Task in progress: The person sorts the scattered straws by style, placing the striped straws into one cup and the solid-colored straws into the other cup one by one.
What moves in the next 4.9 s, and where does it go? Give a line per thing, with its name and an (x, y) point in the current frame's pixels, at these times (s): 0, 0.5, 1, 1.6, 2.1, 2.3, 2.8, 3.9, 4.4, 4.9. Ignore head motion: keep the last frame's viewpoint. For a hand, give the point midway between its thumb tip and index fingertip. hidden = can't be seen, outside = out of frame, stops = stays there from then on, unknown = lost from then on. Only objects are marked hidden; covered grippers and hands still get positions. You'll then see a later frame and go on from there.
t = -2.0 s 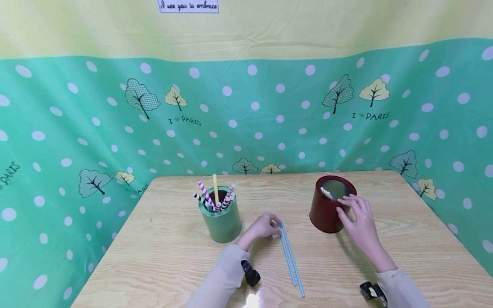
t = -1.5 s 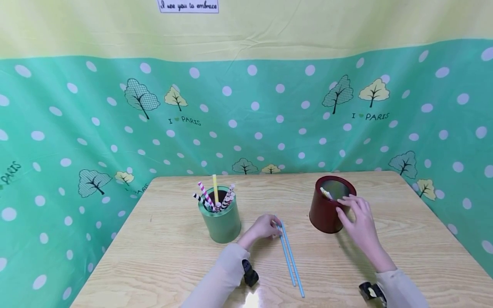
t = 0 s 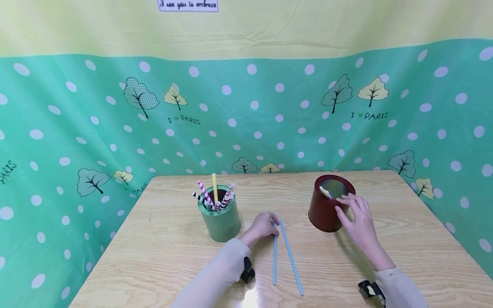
light blue straw: (275, 253) (274, 253) (272, 248) (270, 247) (272, 241) (273, 237) (276, 231) (288, 204) (293, 190) (298, 175)
left hand: (276, 233) (276, 231) (275, 229) (272, 226) (270, 218) (270, 215) (272, 209) (283, 189) (288, 176) (292, 166)

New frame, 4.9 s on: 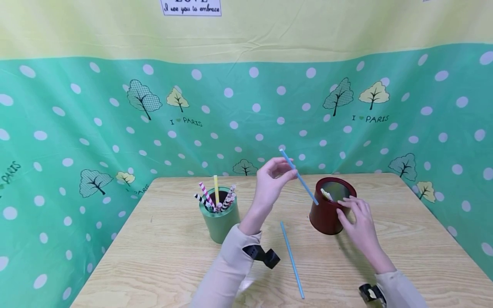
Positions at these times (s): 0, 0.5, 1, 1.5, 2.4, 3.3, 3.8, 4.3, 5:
light blue straw: (300, 177) (304, 169) (314, 171) (322, 181) hidden hidden hidden hidden hidden
left hand: (293, 167) (297, 162) (307, 163) (315, 169) (308, 185) (292, 210) (288, 219) (285, 227) (287, 236)

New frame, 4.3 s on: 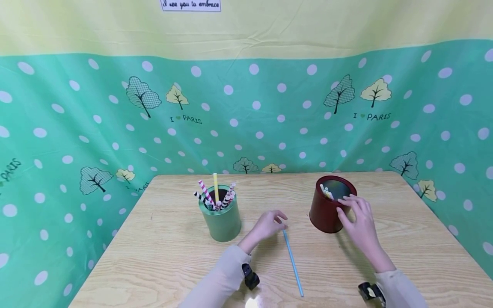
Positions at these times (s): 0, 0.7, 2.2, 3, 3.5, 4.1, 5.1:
light blue straw: (292, 258) (292, 258) (275, 255) (274, 248) (276, 242) (280, 237) (287, 222)
left hand: (285, 225) (286, 235) (284, 236) (281, 228) (281, 220) (283, 213) (286, 198)

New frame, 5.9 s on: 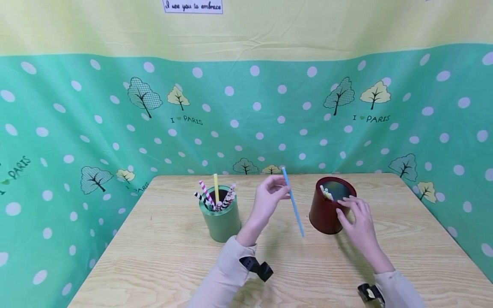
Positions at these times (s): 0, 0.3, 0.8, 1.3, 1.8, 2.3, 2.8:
light blue straw: (293, 202) (295, 191) (299, 174) (307, 166) (318, 173) (326, 185) (329, 192)
left hand: (287, 184) (285, 176) (289, 162) (298, 159) (310, 165) (316, 172) unknown

